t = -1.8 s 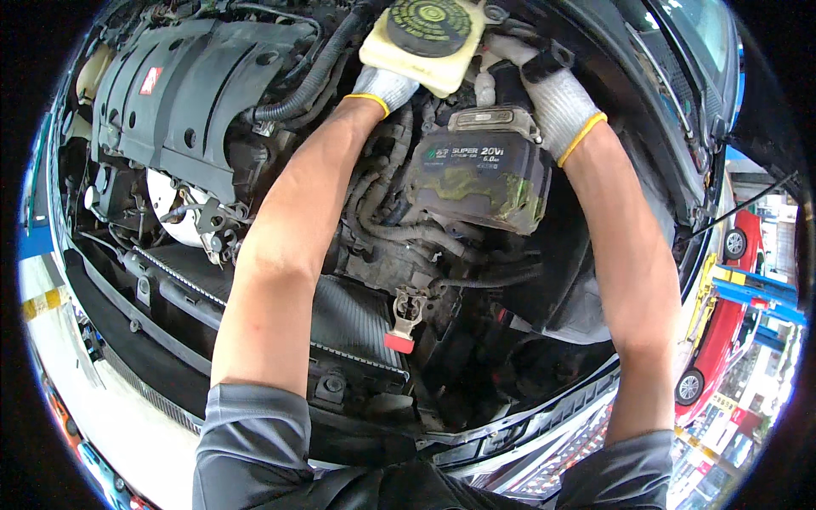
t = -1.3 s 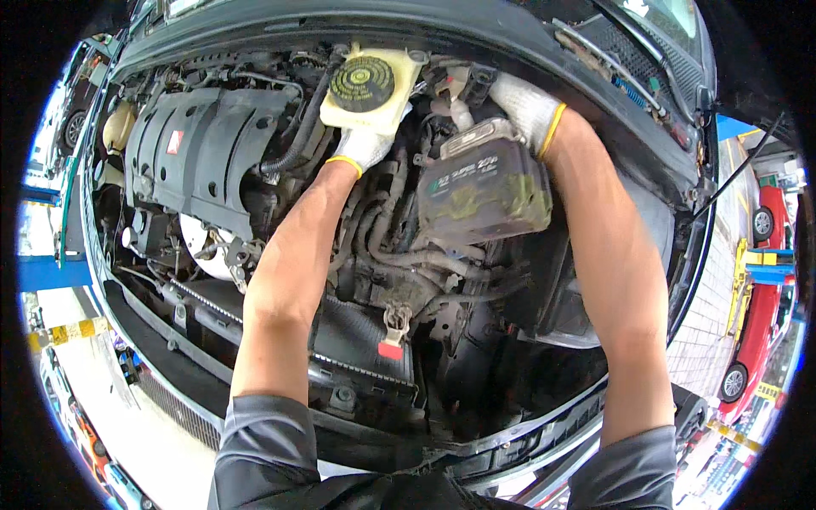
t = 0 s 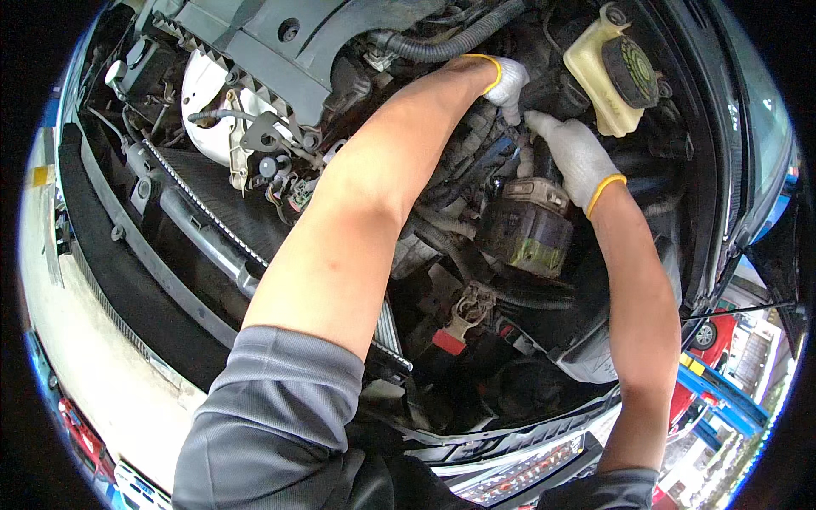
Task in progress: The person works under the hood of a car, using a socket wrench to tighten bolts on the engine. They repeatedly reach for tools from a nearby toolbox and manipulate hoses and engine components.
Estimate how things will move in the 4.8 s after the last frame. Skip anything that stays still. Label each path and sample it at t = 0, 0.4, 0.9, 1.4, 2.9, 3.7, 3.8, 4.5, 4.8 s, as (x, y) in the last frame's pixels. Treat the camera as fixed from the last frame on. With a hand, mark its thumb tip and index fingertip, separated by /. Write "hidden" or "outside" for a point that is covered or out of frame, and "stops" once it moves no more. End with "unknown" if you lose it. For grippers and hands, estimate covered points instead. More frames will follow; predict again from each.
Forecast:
cordless impact wrench: (533, 198) (540, 197) (545, 201) (545, 202) (558, 200) stops
left hand: (514, 126)/(519, 90) (519, 113)/(518, 96) (520, 120)/(518, 100) (513, 112)/(512, 96) (528, 119)/(519, 100) (529, 121)/(518, 99) (532, 124)/(519, 99) (523, 127)/(515, 98) (525, 129)/(515, 100)
right hand: (534, 112)/(531, 126) (542, 118)/(543, 130) (547, 120)/(545, 131) (540, 121)/(537, 134) (548, 123)/(544, 139) (546, 121)/(543, 143) (547, 122)/(545, 145) (541, 116)/(537, 133) (544, 121)/(548, 119)

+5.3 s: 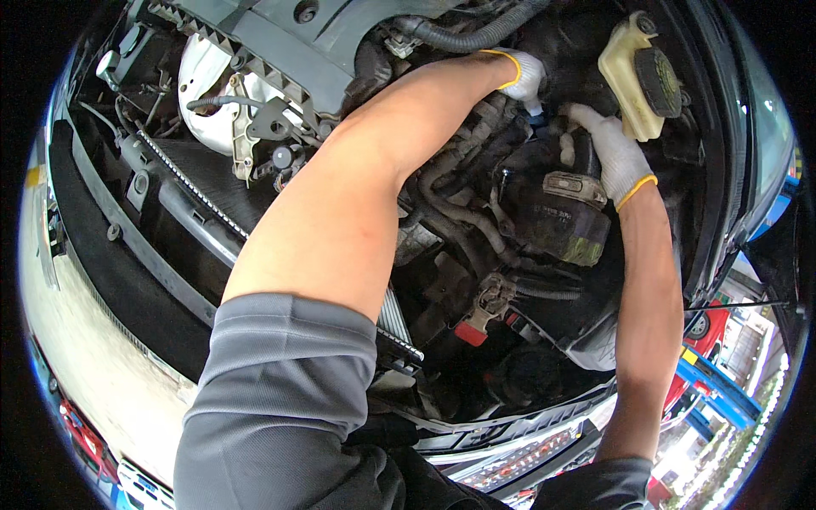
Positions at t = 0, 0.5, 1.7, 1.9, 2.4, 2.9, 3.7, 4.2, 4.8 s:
cordless impact wrench: (571, 193) (594, 213) (603, 225) (608, 223) (602, 224) (603, 220) (609, 235) (608, 231) (604, 225)
left hand: (532, 117)/(522, 87) (539, 106)/(523, 82) (517, 97)/(515, 86) (513, 95)/(513, 87) (513, 90)/(506, 86) (508, 95)/(507, 97) (509, 92)/(502, 86) (517, 90)/(508, 86) (507, 95)/(502, 92)
right hand: (571, 108)/(562, 118) (625, 124)/(611, 132) (670, 143)/(655, 149) (671, 146)/(655, 152) (658, 140)/(642, 145) (643, 135)/(629, 141) (660, 148)/(645, 157) (659, 144)/(643, 151) (647, 139)/(634, 144)

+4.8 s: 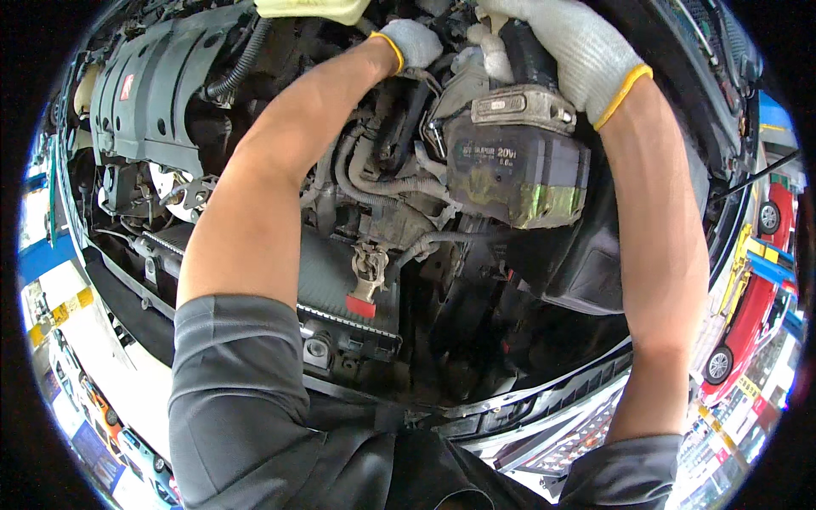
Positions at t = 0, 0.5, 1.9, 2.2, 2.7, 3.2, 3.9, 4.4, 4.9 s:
cordless impact wrench: (520, 122) (525, 127) (516, 119) (517, 122) (521, 121) (522, 115) (515, 111) (498, 105) (478, 134)
left hand: (423, 54)/(420, 54) (419, 57)/(416, 54) (409, 53)/(409, 49) (411, 51)/(414, 47) (400, 38)/(395, 33) (419, 52)/(420, 52) (390, 36)/(390, 18) (362, 135)/(361, 104) unknown
right hand: outside/(489, 14) outside/(484, 13) (469, 6)/(475, 24) (476, 1)/(477, 21) outside/(483, 17) (479, 1)/(484, 23) (468, 1)/(473, 24) outside/(453, 19) (419, 32)/(416, 58)

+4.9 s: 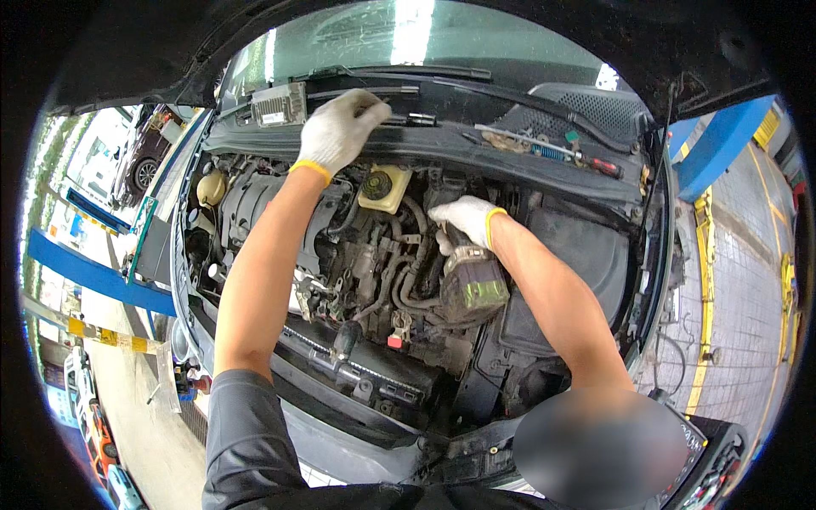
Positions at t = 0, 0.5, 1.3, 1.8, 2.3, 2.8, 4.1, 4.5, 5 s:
cordless impact wrench: (468, 264) (470, 279) (644, 482) (646, 493) (641, 490) hidden hidden hidden hidden
left hand: (389, 108)/(374, 105) (386, 74)/(387, 88) (270, 320)/(272, 301) (308, 349)/(304, 338) (302, 356)/(300, 351) (302, 352)/(298, 348) (424, 270)/(411, 245) (416, 286)/(413, 271) (429, 286)/(413, 269)
right hand: (432, 211)/(432, 225) (430, 225)/(433, 235) (644, 478)/(639, 466) (646, 491)/(669, 495) (680, 440)/(686, 429) (448, 193)/(450, 186) (431, 209)/(434, 199) stops

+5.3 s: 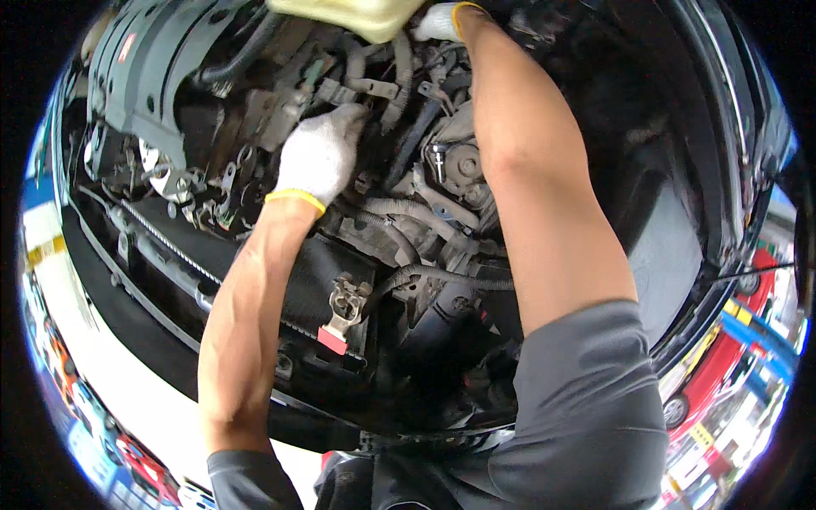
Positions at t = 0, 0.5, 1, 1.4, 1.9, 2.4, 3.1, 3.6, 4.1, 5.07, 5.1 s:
left hand: (355, 121)/(359, 113) (359, 117)/(356, 122) (380, 122)/(373, 121) (369, 111)/(367, 104) (370, 111)/(368, 105) (359, 109)/(364, 101) (366, 104)/(376, 95) (358, 101)/(368, 91) (359, 101)/(364, 98) (363, 104)/(370, 98) (365, 103)/(372, 97)
right hand: (413, 43)/(416, 31) (417, 47)/(421, 35) (435, 41)/(435, 31) (437, 40)/(437, 35) (450, 37)/(448, 29) (414, 37)/(414, 27) (414, 21)/(422, 13) (397, 7)/(409, 1) (389, 5)/(406, 0) (377, 12)/(403, 23) (378, 14)/(404, 26)

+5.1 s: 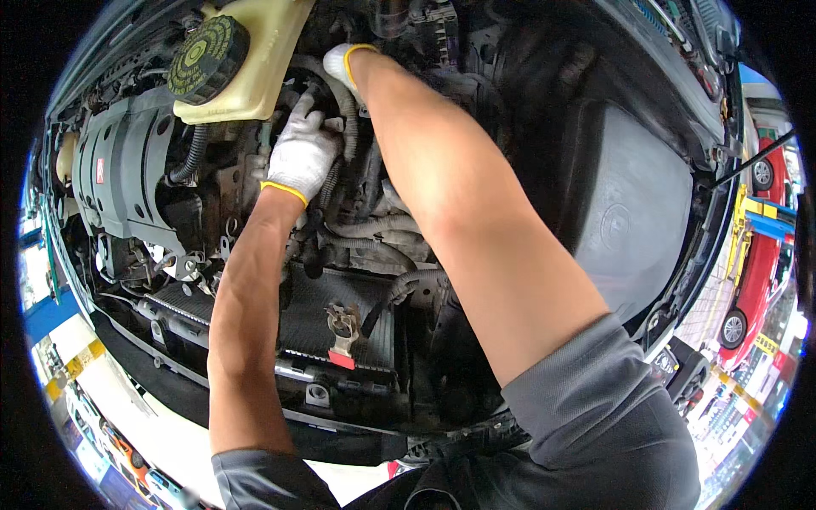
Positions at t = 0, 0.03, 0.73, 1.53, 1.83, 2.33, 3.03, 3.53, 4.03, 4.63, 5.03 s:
left hand: (321, 144)/(325, 136) (322, 143)/(327, 134) (332, 142)/(335, 137) (322, 143)/(325, 133) (317, 231)/(319, 188) (343, 237)/(336, 207) (353, 204)/(337, 195) (354, 202)/(338, 194) (345, 208)/(331, 192) (342, 212)/(328, 200) (347, 234)/(333, 209)
right hand: (301, 57)/(331, 55) (303, 59)/(333, 58) (305, 90)/(320, 97) (301, 89)/(315, 88) (316, 87)/(323, 78) (308, 91)/(328, 74) (315, 94)/(342, 82) (338, 86)/(339, 82) (306, 96)/(309, 95) (297, 117)/(305, 110) (313, 111)/(327, 97)

